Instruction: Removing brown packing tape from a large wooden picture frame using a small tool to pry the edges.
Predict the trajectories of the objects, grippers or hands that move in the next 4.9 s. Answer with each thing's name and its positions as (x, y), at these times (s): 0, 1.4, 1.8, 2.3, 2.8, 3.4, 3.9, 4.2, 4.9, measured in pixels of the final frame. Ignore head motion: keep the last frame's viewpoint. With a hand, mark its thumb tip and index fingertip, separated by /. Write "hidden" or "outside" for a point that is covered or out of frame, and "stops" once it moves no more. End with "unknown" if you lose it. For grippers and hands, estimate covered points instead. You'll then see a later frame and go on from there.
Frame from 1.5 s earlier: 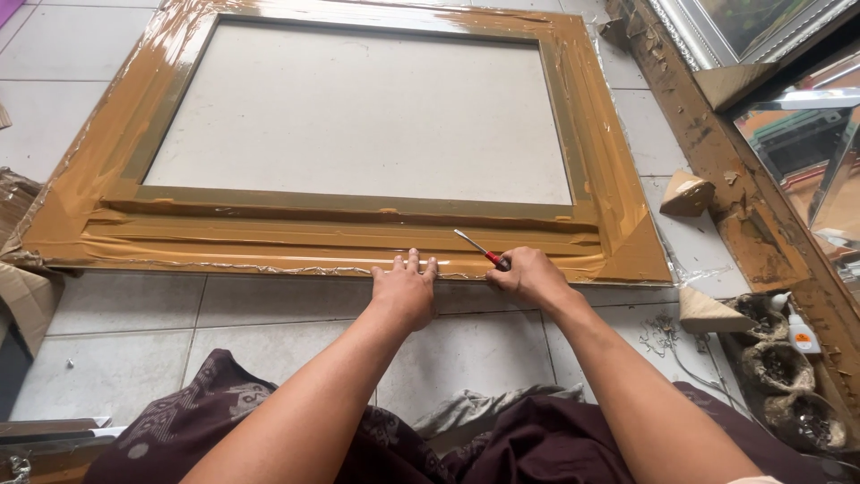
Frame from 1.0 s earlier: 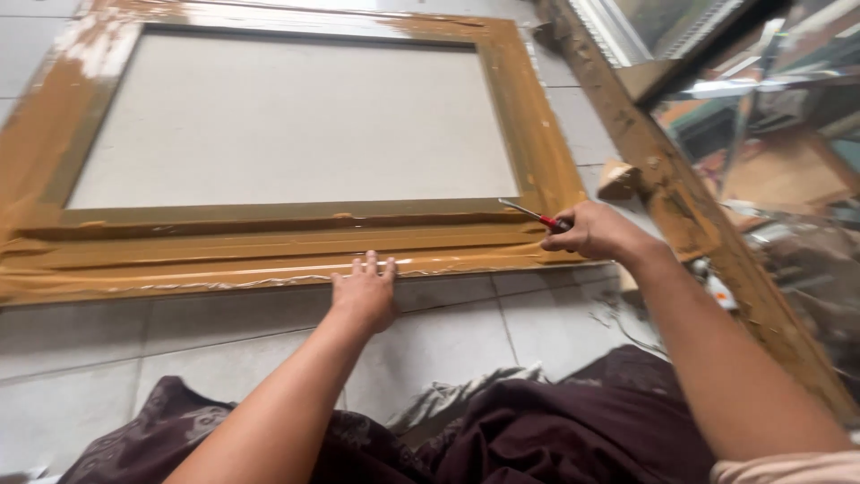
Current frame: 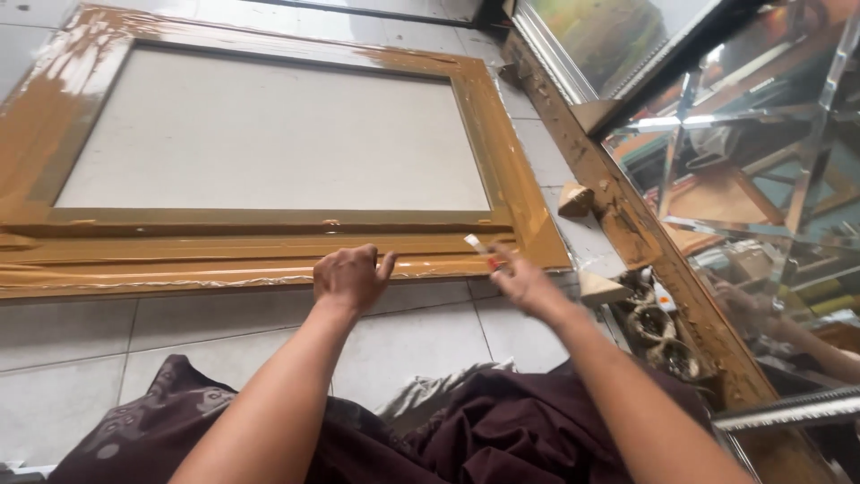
red-handled screwdriver: (494, 261) (405, 288) (415, 299) (415, 302) (417, 293) (408, 300) (397, 304) (431, 276) (386, 262)
left hand: (394, 257)/(370, 274) (358, 290)/(342, 210) (356, 288)/(339, 207) (357, 288)/(342, 208) (356, 296)/(337, 217) (353, 290)/(334, 213) (351, 291)/(333, 212) (353, 291)/(329, 214) (332, 307)/(333, 266)
right hand: (498, 276)/(492, 247) (404, 296)/(403, 277) (414, 311)/(409, 293) (416, 316)/(411, 290) (420, 309)/(413, 283) (409, 311)/(407, 295) (393, 312)/(393, 291) (416, 273)/(407, 290) (382, 280)/(384, 276)

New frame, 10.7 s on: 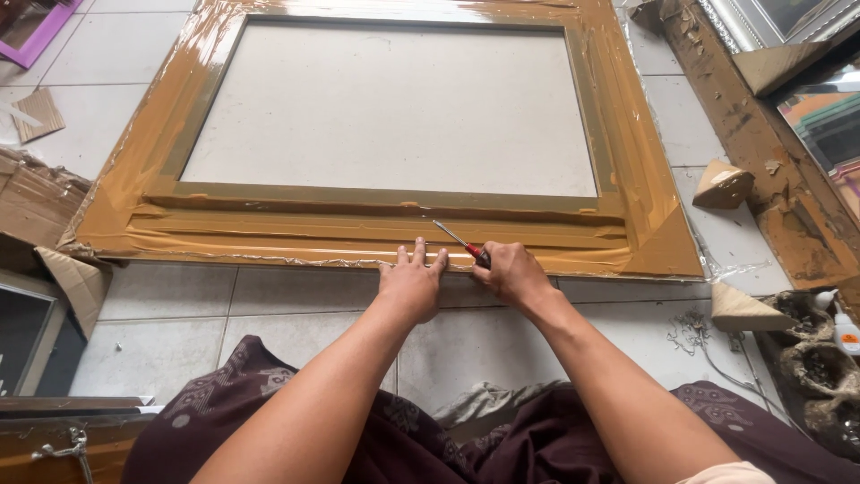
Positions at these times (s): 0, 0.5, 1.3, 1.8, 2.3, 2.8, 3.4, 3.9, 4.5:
red-handled screwdriver: (473, 250) (530, 186) (675, 274) (491, 267) (511, 225) (530, 220) (561, 206) (523, 242) (527, 235)
left hand: (427, 299)/(441, 252) (430, 297)/(444, 252) (459, 264)/(447, 281) (445, 311)/(456, 263) (439, 297)/(458, 280) (438, 293)/(458, 275) (440, 296)/(458, 274) (443, 299)/(461, 266) (447, 305)/(463, 263)
right hand: (468, 267)/(485, 267) (511, 201)/(514, 217) (655, 291)/(686, 302) (496, 282)/(492, 262) (491, 240)/(493, 233) (505, 220)/(511, 213) (531, 203)/(536, 198) (506, 249)/(514, 240) (511, 243)/(520, 239)

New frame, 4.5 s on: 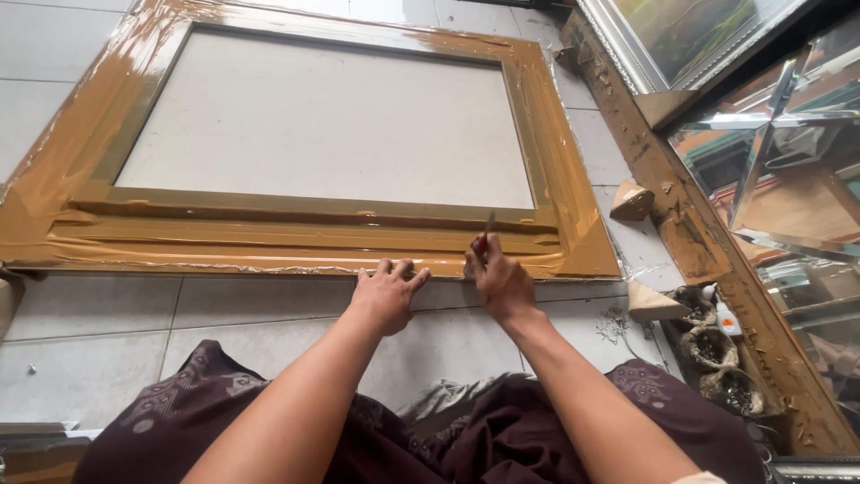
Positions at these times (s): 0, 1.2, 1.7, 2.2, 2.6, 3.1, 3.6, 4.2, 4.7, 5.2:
large taped wooden picture frame: (336, 121) (343, 109) (341, 110) (349, 114) (353, 112) (339, 111) stops
red-handled screwdriver: (482, 245) (516, 259) (540, 248) (531, 251) (538, 254) (495, 247) (491, 257) (492, 260) (484, 266) (474, 265)
left hand: (407, 313)/(422, 273) (340, 196)/(322, 193) (361, 225)/(349, 193) (356, 216)/(337, 196) (357, 236)/(338, 201) (395, 268)/(388, 224) (391, 256)/(367, 196) (383, 264)/(368, 196) stops
right hand: (468, 252)/(475, 249) (498, 248)/(501, 255) (533, 231)/(535, 232) (532, 232)/(521, 222) (541, 236)/(532, 232) (489, 245)/(492, 230) (489, 263)/(489, 252) (486, 265)/(485, 256) (486, 267)/(482, 266) (484, 250)/(466, 265)

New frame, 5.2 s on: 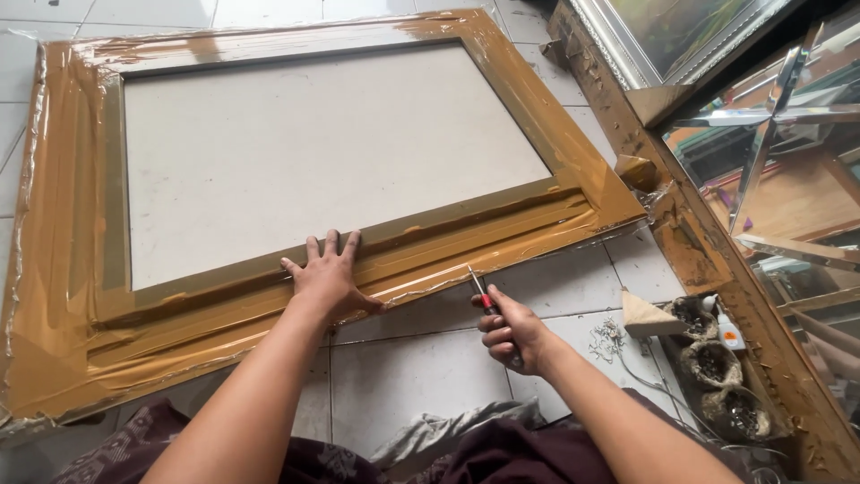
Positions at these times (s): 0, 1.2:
red-handled screwdriver: (486, 301) (528, 249)
right hand: (495, 284)/(478, 302) (515, 263)/(519, 261)

